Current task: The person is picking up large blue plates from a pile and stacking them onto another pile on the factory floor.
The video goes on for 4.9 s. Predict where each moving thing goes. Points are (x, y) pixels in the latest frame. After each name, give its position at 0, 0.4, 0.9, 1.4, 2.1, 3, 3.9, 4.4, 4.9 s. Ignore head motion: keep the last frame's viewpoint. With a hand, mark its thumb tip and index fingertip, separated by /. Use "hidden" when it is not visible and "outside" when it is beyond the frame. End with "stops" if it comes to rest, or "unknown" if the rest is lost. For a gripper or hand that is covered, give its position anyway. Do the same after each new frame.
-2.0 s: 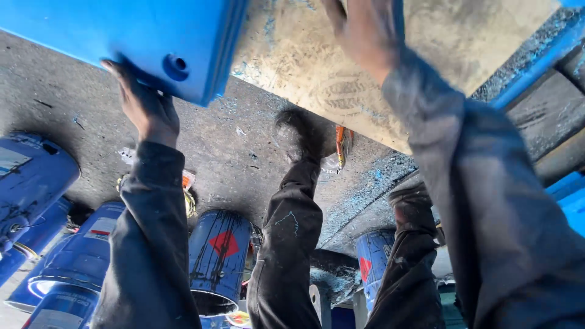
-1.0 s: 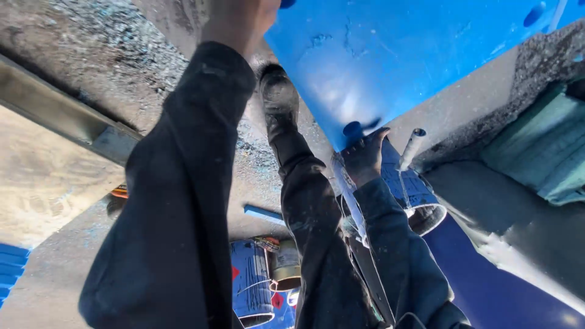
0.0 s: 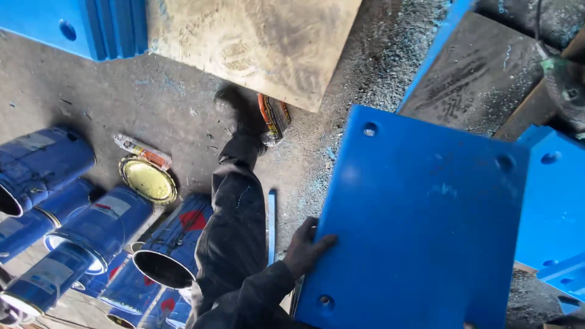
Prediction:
large blue plate with corner holes: (420, 224) (308, 68) (285, 28) (281, 20) (289, 18) (287, 48) (261, 53) outside outside
left hand: (333, 237)/(327, 223) (247, 142)/(246, 132) (223, 77)/(226, 76) (220, 70)/(223, 72) (283, 98)/(293, 103) (166, 46)/(163, 49) (156, 49)/(170, 54) (337, 117)/(334, 92) (488, 187)/(469, 168)
right hand: (471, 316)/(491, 304) (381, 50)/(401, 37) (312, 25)/(344, 15) (323, 15)/outside (328, 40)/(345, 14) (285, 110)/(316, 80) (296, 108)/(320, 80) (378, 164)/(388, 155) (471, 240)/(466, 238)

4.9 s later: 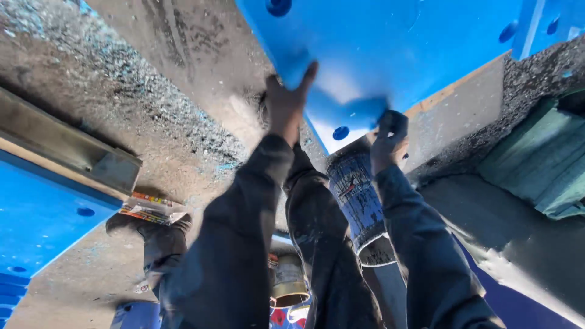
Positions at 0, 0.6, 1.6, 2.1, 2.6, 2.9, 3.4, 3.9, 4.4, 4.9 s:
large blue plate with corner holes: hidden hidden hidden outside outside (310, 173) outside outside outside outside
left hand: (313, 69)/(284, 69) (240, 154)/(237, 156) (249, 158)/(244, 152) outside (487, 120)/(460, 75) (224, 244)/(241, 236) (100, 257)/(119, 239) (31, 263)/(60, 244) (57, 262)/(60, 258) (235, 191)/(235, 179)
right hand: (387, 115)/(385, 114) (465, 41)/(488, 35) unknown

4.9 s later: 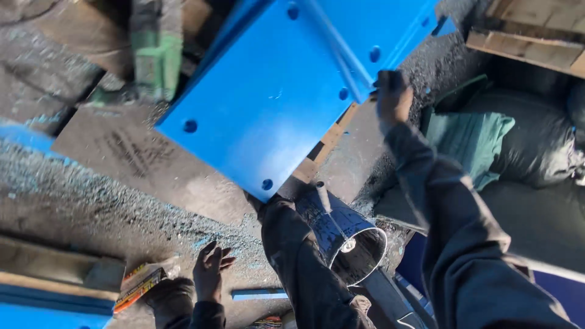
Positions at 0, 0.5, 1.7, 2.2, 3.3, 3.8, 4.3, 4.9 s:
large blue plate with corner holes: (375, 27) (356, 24) (271, 162) (45, 311) outside stops
large blue plate with corner holes: hidden hidden hidden hidden (339, 9) outside (375, 13) (376, 35)
left hand: (217, 252)/(216, 243) (225, 196)/(223, 196) (236, 265)/(232, 254) outside (162, 275)/(166, 266) (230, 198)/(230, 194) (293, 82)/(283, 77) (314, 123)/(307, 121)
right hand: (381, 75)/(376, 77) outside/(426, 7) unknown

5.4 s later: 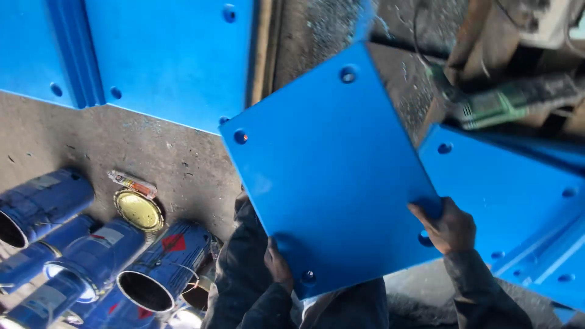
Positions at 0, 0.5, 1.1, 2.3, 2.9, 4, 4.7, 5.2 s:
large blue plate with corner holes: (331, 178) (175, 61) (162, 48) (162, 48) (162, 48) hidden hidden hidden
large blue plate with corner holes: hidden hidden hidden outside outside (144, 43) (166, 26) (166, 26)
left hand: (269, 244)/(272, 234) (201, 137)/(208, 138) (199, 141)/(202, 138) (555, 233)/(541, 216) (441, 231)/(432, 227) (185, 127)/(193, 129) (193, 132)/(199, 131) (346, 190)/(345, 185)
right hand: (411, 211)/(430, 211) (265, 81)/(281, 68) (272, 119)/(282, 108) outside (524, 309)/(515, 308) (235, 72)/(270, 57) (281, 99)/(291, 89) outside

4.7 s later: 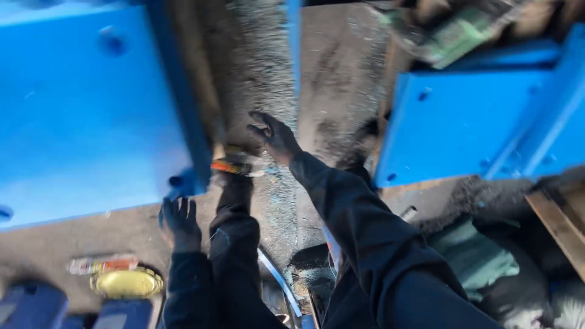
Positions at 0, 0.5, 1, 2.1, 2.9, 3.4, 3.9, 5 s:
large blue plate with corner holes: hidden (571, 148) hidden (438, 153) (103, 124) (61, 131) hidden hidden
large blue plate with corner holes: hidden hidden hidden hidden hidden hidden outside (569, 138)
left hand: (165, 202)/(170, 196) (355, 186)/(350, 180) (432, 142)/(418, 138) (361, 189)/(353, 196) (135, 199)/(142, 196) (127, 202)/(130, 198) (328, 180)/(325, 176) (537, 107)/(514, 101)
right hand: (255, 129)/(257, 111) (572, 161)/(584, 164) unknown

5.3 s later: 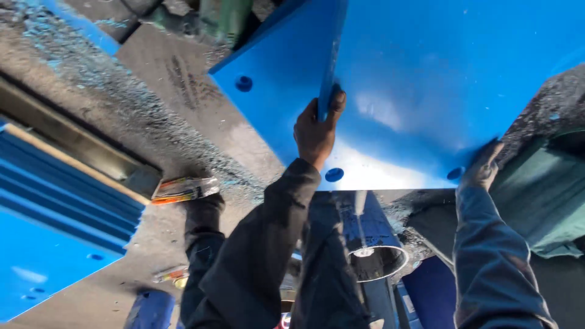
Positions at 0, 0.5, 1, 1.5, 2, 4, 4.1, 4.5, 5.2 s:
large blue plate with corner holes: (439, 78) (170, 223) (48, 231) outside outside hidden hidden hidden hidden
large blue plate with corner holes: hidden hidden hidden hidden hidden hidden outside (533, 4) (493, 37)
left hand: (338, 103)/(332, 115) (181, 284)/(205, 269) (109, 271)/(130, 250) (39, 281)/(44, 283) outside (231, 183)/(226, 174) (247, 152)/(242, 143) (324, 65)/(319, 57) (354, 52)/(346, 46)
right hand: (495, 150)/(481, 146) (266, 176)/(289, 174) (15, 223)/outside (10, 249)/(7, 207) (187, 182)/(190, 164) unknown

